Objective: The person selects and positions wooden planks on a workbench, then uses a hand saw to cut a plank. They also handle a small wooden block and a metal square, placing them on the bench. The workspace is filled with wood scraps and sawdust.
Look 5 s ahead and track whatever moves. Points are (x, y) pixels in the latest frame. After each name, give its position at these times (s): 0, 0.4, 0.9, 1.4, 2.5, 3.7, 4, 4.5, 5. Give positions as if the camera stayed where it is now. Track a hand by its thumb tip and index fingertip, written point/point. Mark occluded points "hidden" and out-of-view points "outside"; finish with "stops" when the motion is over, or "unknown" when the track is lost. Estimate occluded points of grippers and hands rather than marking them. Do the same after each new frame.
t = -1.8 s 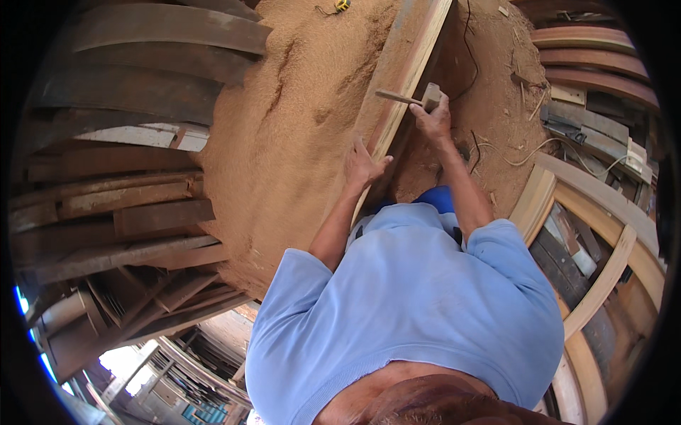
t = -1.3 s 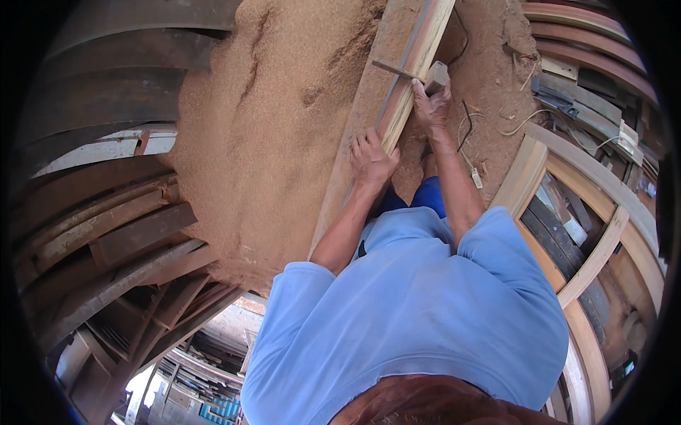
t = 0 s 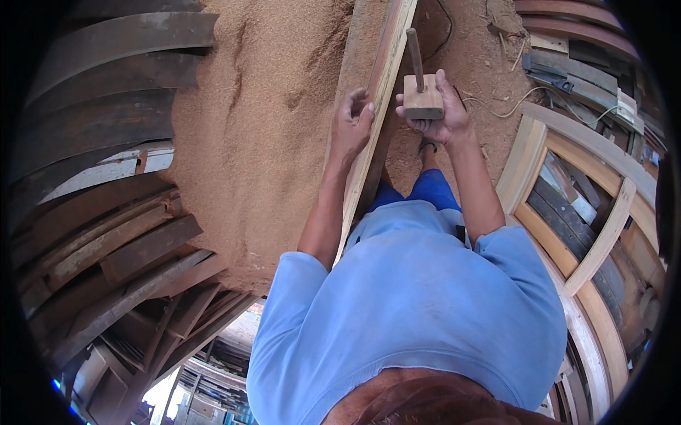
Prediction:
short wooden marking gauge: (422, 96) (415, 108) (405, 118) (404, 126) (412, 135) (415, 115) (415, 114) (404, 131) (420, 81)
left hand: (374, 107)/(360, 90) (401, 95)/(396, 72) (386, 95)/(385, 78) (382, 101)/(383, 86) (390, 109)/(388, 94) (380, 114)/(377, 96) (380, 113)/(377, 97) (382, 112)/(384, 111) (379, 117)/(352, 96)
right hand: (444, 72)/(409, 81) (437, 81)/(403, 90) (427, 103)/(401, 107) (429, 109)/(396, 117) (436, 124)/(393, 126) (397, 144)/(440, 92) (398, 141)/(438, 91) (410, 116)/(404, 114) (402, 92)/(432, 63)

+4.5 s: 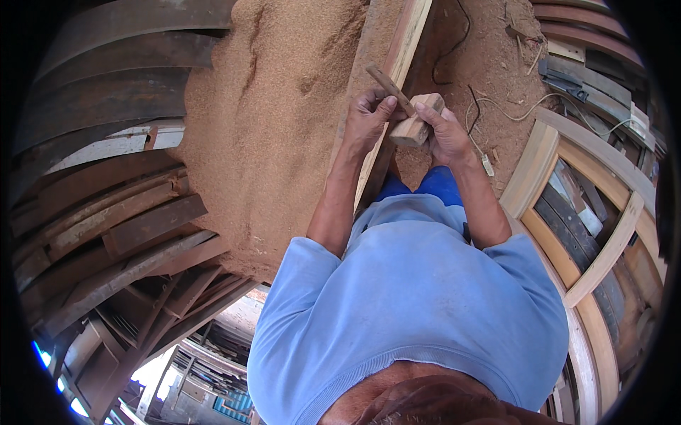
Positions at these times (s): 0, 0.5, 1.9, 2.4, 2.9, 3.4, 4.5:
short wooden marking gauge: (415, 119) (434, 72) (441, 8) outside (439, 4) outside (436, 7)
left hand: (394, 98)/(396, 98) (391, 105)/(365, 82) (393, 120)/(370, 97) (394, 121)/(370, 98) (407, 60)/(372, 42) (414, 55)/(392, 39) (405, 62)/(380, 44)
right hand: (421, 104)/(416, 102) (415, 81)/(447, 55) (421, 8)/(435, 1) outside (420, 1)/outside outside (425, 0)/(426, 3)

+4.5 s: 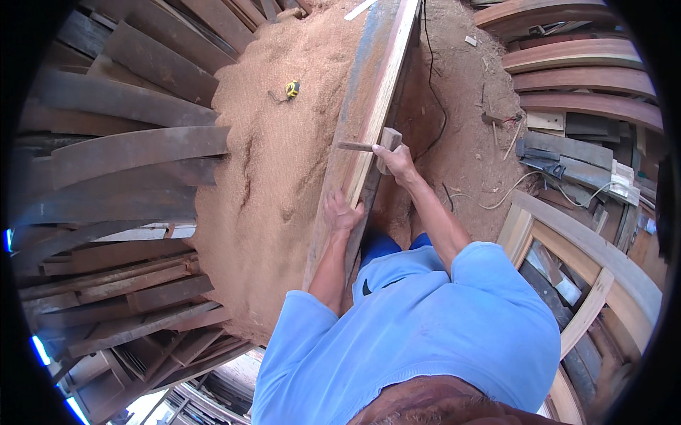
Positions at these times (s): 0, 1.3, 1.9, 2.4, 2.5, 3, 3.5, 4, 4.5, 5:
short wooden marking gauge: (387, 147) (496, 167) (519, 144) (513, 125) (513, 125) (513, 125) (513, 125) hidden hidden hidden
long-stemmed wooden marking gauge: (494, 120) (494, 120) (494, 120) (487, 114) (486, 106) (485, 126) (494, 114) (540, 94) (521, 66) (533, 44)
left hand: (359, 203)/(339, 188) (382, 101)/(364, 71) (365, 106)/(348, 77) (369, 104)/(351, 74) (367, 107)/(350, 76) (378, 102)/(360, 73) (380, 104)/(354, 75) (518, 96)/(510, 67) outside (377, 4)/(361, 9)
right hand: (375, 145)/(379, 143) (494, 162)/(492, 166) (507, 146)/(510, 157) (479, 132)/(478, 138) (480, 125)/(477, 130) (485, 144)/(481, 152) (500, 128)/(495, 138) (551, 103)/(550, 115) (535, 81)/(536, 88) (543, 62)/(543, 72)

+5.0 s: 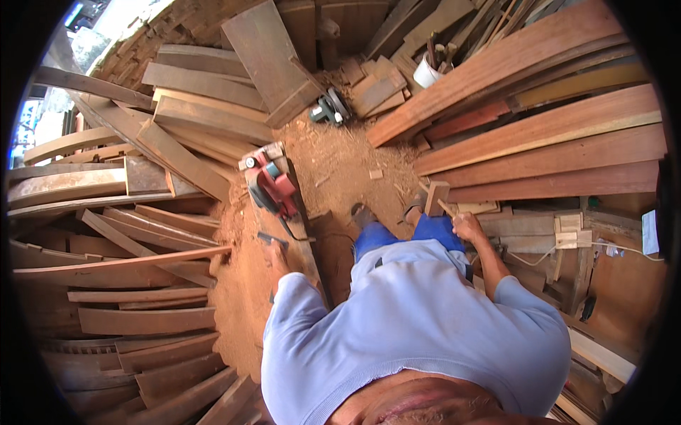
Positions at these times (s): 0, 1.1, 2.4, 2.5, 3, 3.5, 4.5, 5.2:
long-stemmed wooden marking gauge: (437, 199) (411, 187) (373, 139) (368, 135) (431, 143) (421, 119) (442, 172) (451, 164)
metal try square: (272, 240) (267, 237) hidden hidden hidden (542, 80) (568, 80) (567, 65)
left hand: (278, 240)/(268, 245) (278, 254)/(267, 257) (371, 126)/(371, 116) (364, 124)/(371, 115) (429, 132)/(442, 124) (424, 105)/(424, 104) (426, 180)/(424, 174) (441, 195)/(436, 191)
right hand: (452, 219)/(454, 227) (431, 203)/(434, 201) (417, 195)/(415, 191) (433, 196)/(415, 203) (462, 136)/(448, 133) (530, 91)/(529, 101) (549, 92)/(544, 93) (548, 66)/(549, 66)

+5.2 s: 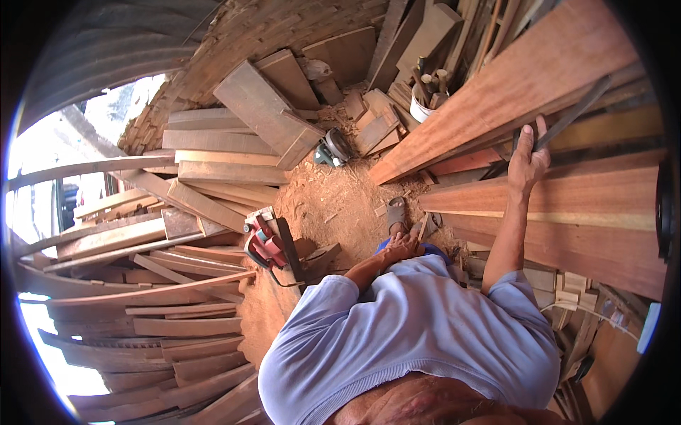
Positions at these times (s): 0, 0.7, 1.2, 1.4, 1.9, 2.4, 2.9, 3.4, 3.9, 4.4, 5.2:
metal try square: (564, 120) (555, 129) (554, 128) (550, 124) (575, 172) (616, 215) (610, 126) (625, 156) (628, 164) (601, 207) (455, 181)
left hand: (414, 255)/(415, 248) (419, 245)/(417, 232) (418, 259)/(418, 246) (412, 249)/(409, 231) (565, 95)/(530, 7) (538, 114)/(533, 12) (482, 147)/(494, 22) (501, 158)/(522, 36) (513, 157)/(538, 46) (545, 96)/(528, 9) (409, 244)/(397, 220)
right hand: (529, 126)/(538, 118) (522, 127)/(537, 118) (513, 128)/(533, 120) (510, 129)/(527, 120) (551, 198)/(559, 180) (600, 259)/(585, 254) (640, 203)/(628, 216) (645, 228)/(632, 237) (644, 231)/(630, 242) (593, 255)/(577, 261) (452, 207)/(448, 210)

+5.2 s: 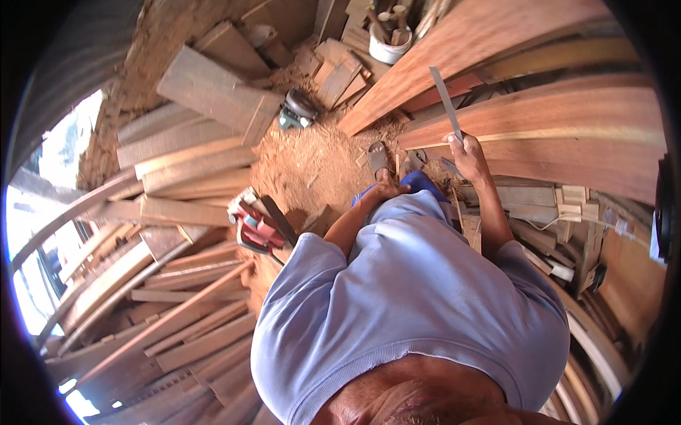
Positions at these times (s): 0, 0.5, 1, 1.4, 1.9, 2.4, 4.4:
long-stemmed wooden marking gauge: hidden (385, 166) (342, 185) (339, 269) (331, 334) (344, 365) (438, 378)
metal try square: (447, 108) (404, 102) (401, 113) (375, 180) (323, 306) (347, 340) (412, 305)
left hand: (406, 185)/(385, 164) (375, 156)/(375, 155) (302, 210)/(302, 207) (327, 278)/(308, 268) (324, 345)/(312, 337) (340, 375)/(329, 369) (440, 384)/(438, 383)
right hand: (451, 136)/(446, 139) (413, 131)/(414, 133) (399, 143)/(393, 135) (387, 209)/(404, 215) (354, 311)/(351, 301) (351, 337)/(363, 326) (399, 307)/(400, 300)

